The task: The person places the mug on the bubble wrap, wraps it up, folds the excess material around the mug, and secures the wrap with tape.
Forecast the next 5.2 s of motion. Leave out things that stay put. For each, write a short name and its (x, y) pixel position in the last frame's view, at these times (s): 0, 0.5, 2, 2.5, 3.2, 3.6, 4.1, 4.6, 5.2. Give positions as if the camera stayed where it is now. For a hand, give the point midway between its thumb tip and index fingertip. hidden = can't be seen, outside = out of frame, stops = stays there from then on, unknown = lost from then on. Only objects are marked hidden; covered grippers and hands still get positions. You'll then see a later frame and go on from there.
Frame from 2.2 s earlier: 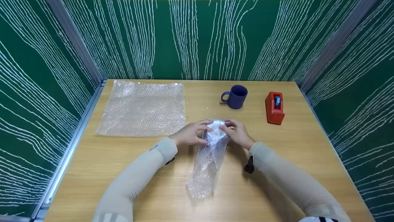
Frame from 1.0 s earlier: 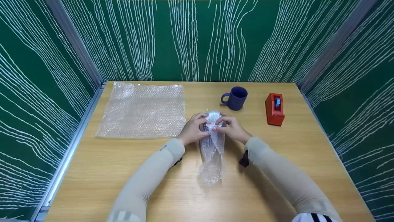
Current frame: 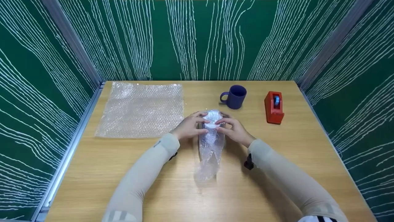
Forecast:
left hand: (217, 126) (217, 126) (217, 126) (216, 126) (216, 125) (212, 121) (213, 127) (205, 122) (208, 115)
right hand: (224, 126) (227, 146) (226, 146) (230, 131) (224, 119) (226, 120) (225, 120) (227, 120) (226, 116)

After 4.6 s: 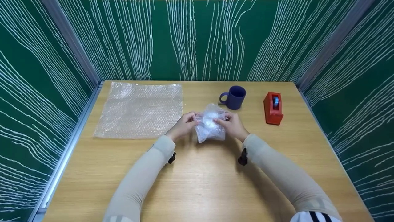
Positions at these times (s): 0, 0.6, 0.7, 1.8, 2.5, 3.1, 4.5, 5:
white mug wrapped in bubble wrap: (211, 125) (210, 125) (210, 125) (211, 126) (210, 131) stops
left hand: (204, 122) (207, 115) (209, 115) (220, 121) (222, 128) stops
right hand: (227, 120) (226, 116) (226, 116) (223, 115) (225, 130) (233, 128) (276, 105) (282, 106)

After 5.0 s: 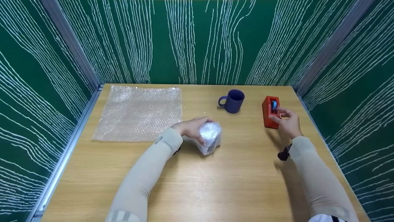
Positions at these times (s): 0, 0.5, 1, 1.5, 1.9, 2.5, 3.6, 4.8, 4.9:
strip of clear tape: hidden hidden hidden hidden hidden (276, 115) (277, 124) (276, 121) (277, 120)
right hand: (281, 110) (282, 114) (280, 115) (284, 113) (285, 110) (287, 115) (288, 128) (284, 119) (284, 119)

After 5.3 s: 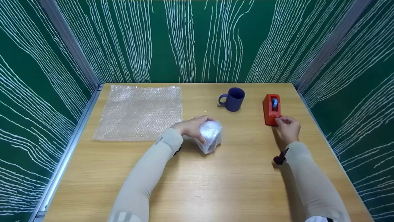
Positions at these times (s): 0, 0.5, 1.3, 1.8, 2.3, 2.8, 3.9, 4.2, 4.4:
strip of clear tape: (278, 118) hidden hidden hidden hidden hidden hidden hidden (216, 120)
right hand: (284, 117) (284, 117) (277, 120) (268, 115) (257, 113) (243, 115) (224, 124) stops

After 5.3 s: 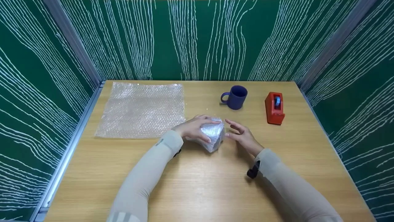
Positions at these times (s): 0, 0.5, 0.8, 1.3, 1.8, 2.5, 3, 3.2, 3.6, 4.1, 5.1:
white mug wrapped in bubble wrap: (211, 134) (212, 134) (211, 134) (211, 134) (210, 133) (206, 131) (206, 126) (206, 122) (204, 112) (202, 104) (201, 96)
left hand: (223, 131) (224, 131) (223, 131) (221, 133) (220, 130) (208, 121) (196, 121) (190, 123) (179, 124) (164, 124) (153, 124)
right hand: (234, 125) (233, 124) (229, 127) (228, 130) (227, 126) (220, 130) (221, 124) (220, 120) (218, 111) (216, 102) (215, 94)

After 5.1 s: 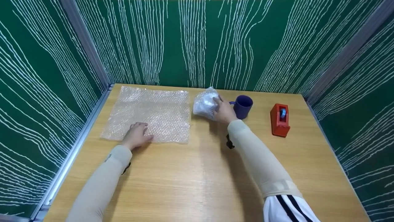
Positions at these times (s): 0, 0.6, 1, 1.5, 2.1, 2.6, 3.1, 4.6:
flat bubble wrap sheet: (150, 115) (150, 115) (150, 115) (152, 120) (151, 126) (154, 135) (155, 142) (166, 153)
left hand: (158, 129) (147, 126) (147, 130) (144, 137) (140, 144) (139, 142) (139, 141) (146, 142)
right hand: (220, 103) (206, 119) (193, 136) (188, 145) (191, 153) (198, 160) (202, 159) (206, 156)

